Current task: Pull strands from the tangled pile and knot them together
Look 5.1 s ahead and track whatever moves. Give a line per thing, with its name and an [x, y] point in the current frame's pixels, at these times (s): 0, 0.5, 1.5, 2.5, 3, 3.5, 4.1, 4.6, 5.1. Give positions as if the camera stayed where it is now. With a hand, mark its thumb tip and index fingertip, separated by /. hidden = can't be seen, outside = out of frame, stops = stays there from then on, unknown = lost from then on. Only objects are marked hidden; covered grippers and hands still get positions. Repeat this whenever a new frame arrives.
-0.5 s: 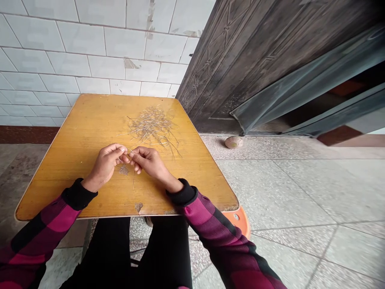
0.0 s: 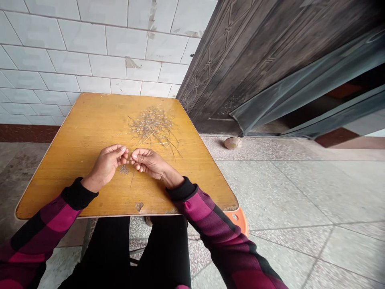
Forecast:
thin pale strand: [132, 167] [132, 160] [136, 165] [134, 156] [143, 152] [147, 152] [139, 157] [134, 161] [133, 157]
left hand: [127, 149]/[126, 153] [130, 151]/[128, 156] [130, 150]/[131, 154] [140, 161]/[136, 167] [143, 167]/[141, 172] [147, 176]/[144, 180] [127, 154]/[126, 161] [127, 155]/[123, 162] [124, 151]/[122, 158]
right hand: [134, 156]/[132, 158] [135, 158]/[136, 161] [134, 152]/[135, 156] [136, 149]/[139, 152] [145, 143]/[147, 146] [149, 140]/[151, 143] [139, 151]/[143, 156] [133, 155]/[136, 160] [136, 153]/[135, 157]

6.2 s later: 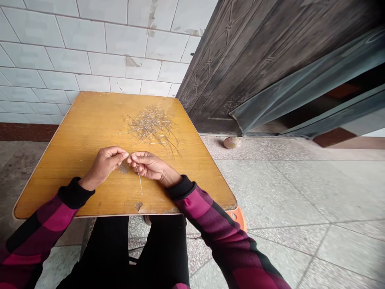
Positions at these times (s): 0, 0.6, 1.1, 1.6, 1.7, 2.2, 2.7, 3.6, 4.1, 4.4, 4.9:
thin pale strand: [135, 166] [131, 167] [126, 164] [125, 164] [126, 168] [128, 163] [132, 160] [162, 162] [163, 165] [163, 165] hidden
left hand: [128, 154]/[126, 160] [126, 152]/[126, 157] [127, 152]/[125, 157] [126, 151]/[124, 158] [126, 151]/[124, 157] [124, 149]/[123, 156] [124, 148]/[124, 154] [132, 157]/[132, 158] [122, 152]/[122, 151] [110, 159]/[113, 160] [104, 166]/[103, 171]
right hand: [130, 158]/[128, 161] [130, 161]/[127, 158] [128, 167]/[126, 161] [125, 167]/[126, 163] [127, 166]/[126, 162] [131, 156]/[130, 157] [131, 153]/[132, 156] [164, 156]/[167, 159] [172, 149]/[175, 154] [151, 151]/[155, 156] [137, 157]/[139, 160]

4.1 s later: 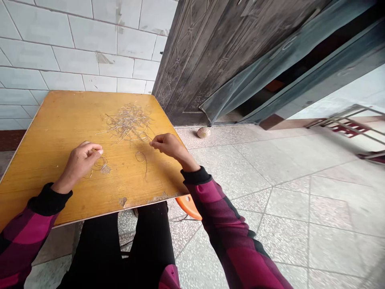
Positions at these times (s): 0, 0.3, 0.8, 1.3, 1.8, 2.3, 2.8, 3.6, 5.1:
thin pale strand: [91, 171] [91, 171] [88, 175] [107, 156] [112, 153] [118, 162] [117, 163] [116, 162] [110, 155]
left hand: [102, 152]/[102, 152] [91, 161]/[94, 161] [84, 169]/[84, 174] [101, 157]/[101, 159] [107, 157]/[106, 160] [118, 168]/[113, 171] [118, 170]/[119, 172] [117, 167]/[116, 169] [107, 156]/[106, 159]
right hand: [150, 144]/[153, 149] [130, 148]/[134, 152] [117, 155]/[120, 158] [118, 146]/[117, 149] [117, 149]/[116, 150] [116, 156]/[115, 159] [115, 158]/[113, 159] [119, 161]/[112, 162] [111, 156]/[112, 157]

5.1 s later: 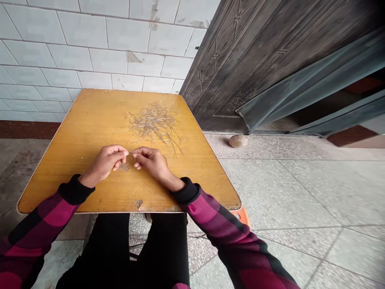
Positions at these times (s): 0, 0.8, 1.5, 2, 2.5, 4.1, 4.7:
thin pale strand: [131, 153] [133, 154] [132, 150] [131, 158] [130, 156] [111, 134] [128, 155]
left hand: [128, 154]/[126, 157] [128, 157]/[131, 158] [119, 155]/[121, 162] [122, 161]/[125, 166] [128, 157]/[129, 161] [102, 137]/[99, 141] [126, 156]/[123, 160]
right hand: [132, 155]/[132, 156] [132, 160]/[131, 160] [136, 154]/[135, 154] [132, 161]/[135, 164] [135, 159]/[135, 162] [144, 157]/[140, 152] [135, 160]/[130, 158]

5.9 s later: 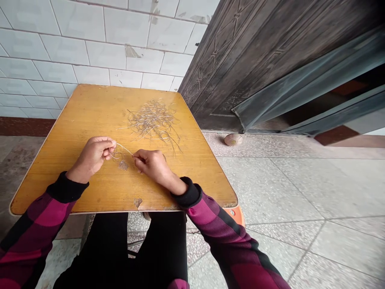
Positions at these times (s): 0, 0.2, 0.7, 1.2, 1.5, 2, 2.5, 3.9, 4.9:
thin pale strand: [121, 146] [119, 144] [129, 163] [130, 160] [130, 161] [138, 150] [147, 149] [179, 171] [179, 171]
left hand: [117, 146]/[112, 150] [112, 141]/[106, 146] [130, 157]/[126, 162] [127, 149]/[123, 157] [128, 149]/[123, 156] [136, 164]/[136, 164] [132, 161]/[131, 163] [128, 157]/[127, 160] [104, 136]/[105, 140]
right hand: [137, 159]/[134, 164] [139, 164]/[135, 166] [129, 160]/[131, 163] [131, 157]/[133, 158] [130, 158]/[131, 158] [140, 146]/[141, 147] [148, 146]/[152, 149] [176, 153]/[169, 151] [159, 151]/[157, 154]

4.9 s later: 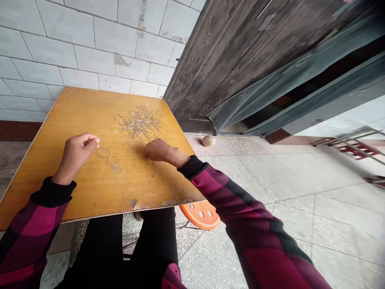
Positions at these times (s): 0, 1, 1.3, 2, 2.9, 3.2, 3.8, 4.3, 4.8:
thin pale strand: [108, 157] [107, 153] [115, 155] [113, 158] [115, 154] [115, 154] [117, 148] [126, 145] [126, 143]
left hand: [98, 140]/[99, 145] [101, 149]/[101, 153] [110, 150]/[108, 152] [101, 142]/[99, 142] [101, 139]/[100, 139] [102, 139]/[103, 138] [103, 143]/[104, 147] [122, 157]/[122, 151] [119, 153]/[114, 145]
right hand: [150, 153]/[148, 156] [113, 164]/[116, 163] [116, 166]/[117, 169] [127, 150]/[130, 153] [127, 148]/[131, 150] [128, 148]/[132, 151] [128, 147]/[132, 150] [133, 142]/[134, 145] [135, 141]/[135, 147]

